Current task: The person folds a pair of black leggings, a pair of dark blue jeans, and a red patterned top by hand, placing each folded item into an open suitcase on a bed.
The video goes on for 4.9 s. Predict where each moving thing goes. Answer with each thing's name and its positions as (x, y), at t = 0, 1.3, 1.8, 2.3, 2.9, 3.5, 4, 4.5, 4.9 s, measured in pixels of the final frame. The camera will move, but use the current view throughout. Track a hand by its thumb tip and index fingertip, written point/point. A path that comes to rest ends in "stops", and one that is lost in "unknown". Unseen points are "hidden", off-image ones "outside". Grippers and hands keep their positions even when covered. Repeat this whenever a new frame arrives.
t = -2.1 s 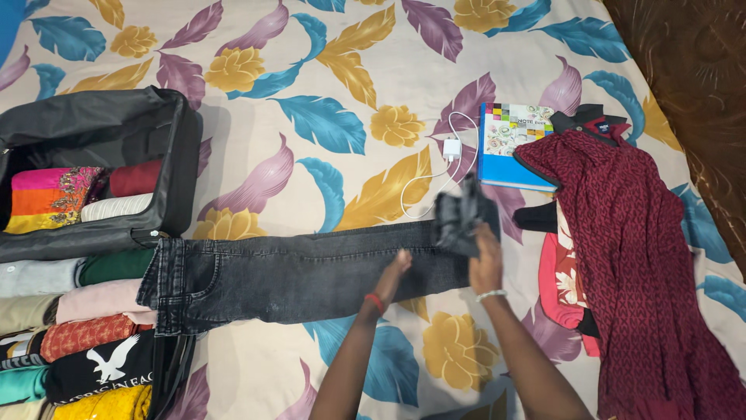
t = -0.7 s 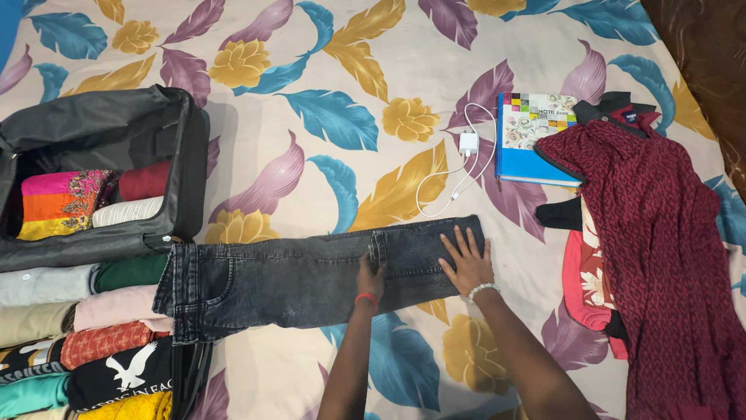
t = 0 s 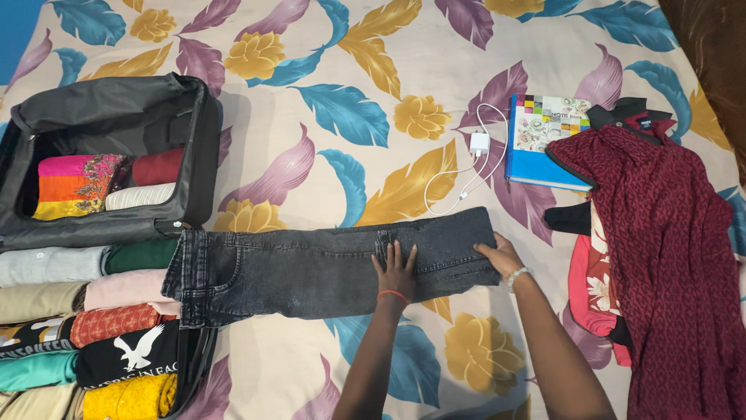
dark denim jeans: (332, 272) (299, 278) (305, 274) (336, 267) (351, 267) (356, 267) (355, 263) (317, 261) (313, 268)
left hand: (410, 275)/(413, 246) (352, 272)/(343, 261) (250, 293)/(248, 291) (279, 293)/(269, 269) (312, 315)/(315, 278) (358, 297)/(347, 257) (354, 288)/(350, 261) (325, 270)/(337, 261) (294, 271)/(298, 260)
right hand: (475, 246)/(476, 237) (381, 270)/(386, 242) (383, 268)/(388, 241) (365, 296)/(356, 255) (369, 287)/(368, 254) (396, 273)/(433, 247) (406, 258)/(418, 250) (308, 281)/(319, 255) (306, 296)/(298, 273)

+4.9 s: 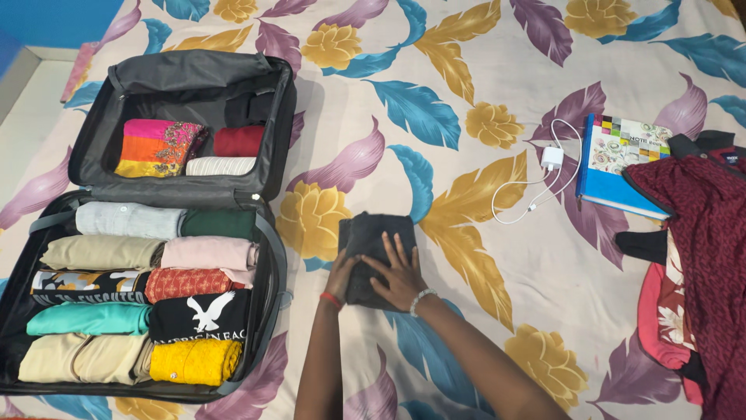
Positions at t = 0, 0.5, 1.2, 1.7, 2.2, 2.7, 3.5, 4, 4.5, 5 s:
dark denim jeans: (378, 257) (378, 255) (387, 263) (419, 286) (445, 322) (424, 358) (267, 331) (196, 309) (196, 270) (194, 177)
left hand: (358, 257)/(360, 247) (364, 230)/(343, 227) (362, 253)/(349, 265) (401, 295)/(395, 287) (425, 342)/(416, 324) (355, 356)/(375, 346) (211, 346)/(226, 311) (147, 323)/(161, 295) (149, 288)/(160, 262) (148, 175)/(168, 174)
right hand: (372, 282)/(365, 259) (369, 282)/(365, 257) (416, 267)/(419, 265) (450, 296)/(450, 287) (466, 352)/(473, 334) (450, 397)/(454, 371) (300, 351)/(307, 324) (217, 325)/(234, 307) (207, 290)/(223, 272) (211, 196)/(220, 188)

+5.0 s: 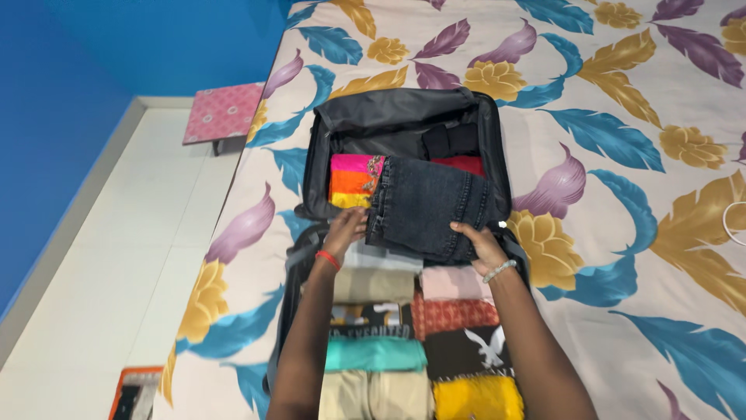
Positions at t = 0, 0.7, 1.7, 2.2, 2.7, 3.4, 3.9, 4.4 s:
dark denim jeans: (428, 210) (400, 166) (363, 168) (365, 216) hidden hidden hidden hidden
pink, orange and yellow embroidered garment: (354, 181) (345, 195) (283, 116) (308, 137) (346, 184) (355, 189) (360, 161) (361, 143)
left hand: (359, 211)/(363, 210) (340, 197)/(314, 178) (281, 141)/(272, 131) (295, 152)/(295, 145) (335, 188)/(330, 183) (344, 204)/(321, 202) (338, 166)/(332, 160) (336, 143)/(329, 141)
right hand: (455, 227)/(450, 219) (416, 177)/(416, 175) (371, 180)/(391, 165) (366, 208)/(377, 213) (361, 205)/(381, 197) (369, 193)/(380, 192) (374, 165)/(396, 163) (353, 157)/(361, 127)

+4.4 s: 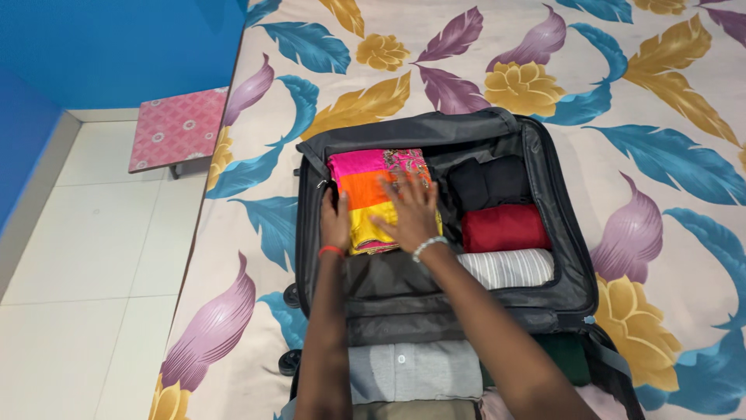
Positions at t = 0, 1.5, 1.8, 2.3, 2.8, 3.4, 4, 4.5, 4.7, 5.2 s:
pink, orange and yellow embroidered garment: (382, 198) (375, 205) (374, 207) (371, 206) (381, 209) (373, 203) (376, 202) (380, 218) stops
left hand: (344, 195)/(331, 188) (355, 204)/(355, 178) (358, 204)/(348, 177) (360, 204)/(350, 179) (363, 203)/(357, 181) (339, 185)/(325, 167) (342, 209)/(323, 187) (379, 309)/(351, 281) (407, 365)/(380, 332) outside
right hand: (374, 220)/(383, 179) (395, 218)/(425, 192) (403, 206)/(408, 189) (398, 203)/(415, 197) (417, 206)/(413, 201) (400, 206)/(424, 183) (407, 205)/(429, 185) (471, 332)/(471, 310) (525, 394)/(519, 371) outside

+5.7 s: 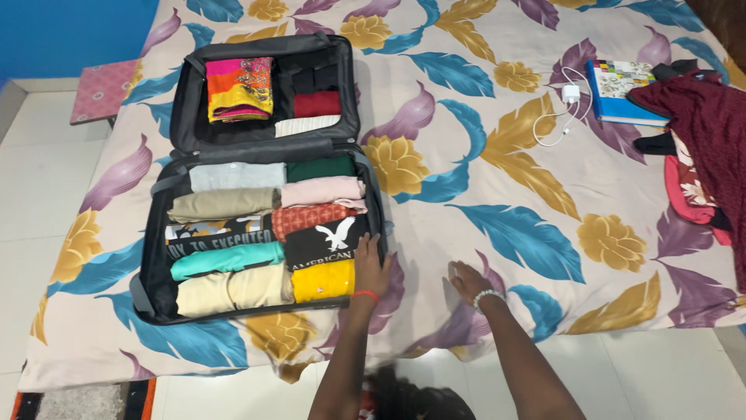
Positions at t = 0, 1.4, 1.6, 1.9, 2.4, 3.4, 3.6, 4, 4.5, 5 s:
red patterned top: (705, 134) (705, 134) (705, 134) (705, 134) outside outside outside outside (673, 122) (595, 151)
left hand: (389, 254)/(376, 235) (453, 235)/(430, 224) (468, 229)/(444, 220) (503, 225)/(481, 216) (574, 199)/(557, 185) (656, 127)/(649, 135) (642, 125)/(639, 130) (592, 110)/(586, 107) (490, 139)/(492, 134) (407, 180)/(406, 175)
right hand: (449, 276)/(451, 259) (530, 243)/(523, 226) (545, 238)/(536, 221) (578, 228)/(569, 212) (650, 162)/(655, 150) (687, 132)/(677, 136) (686, 137)/(685, 131) (664, 176)/(685, 147) (633, 188)/(639, 169) (583, 190)/(587, 175)

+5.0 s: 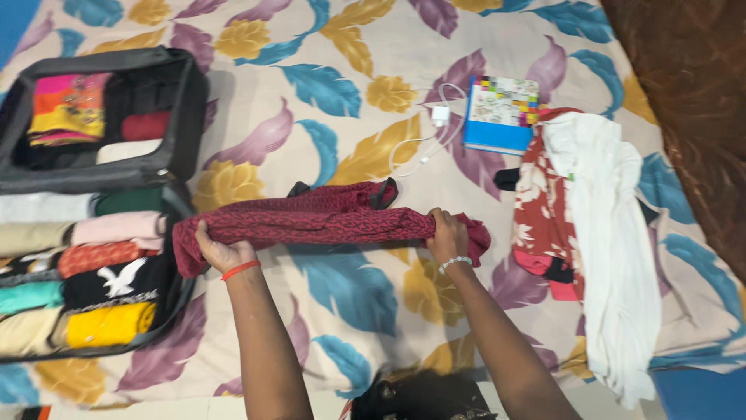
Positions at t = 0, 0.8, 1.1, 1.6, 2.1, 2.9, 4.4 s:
red patterned top: (332, 222) (300, 231) (309, 216) (340, 187) (335, 150) (333, 164) (336, 173)
left hand: (201, 223)/(205, 216) (180, 226)/(189, 214) (194, 202)/(215, 206) (234, 139)/(245, 165) (268, 122)/(257, 113) (257, 226)/(248, 230) (275, 241)/(279, 242)
right hand: (429, 232)/(431, 216) (435, 216)/(447, 205) (465, 197)/(472, 180) (465, 140)/(476, 138) (440, 122)/(445, 116) (434, 205)/(448, 212) (453, 208)/(451, 207)

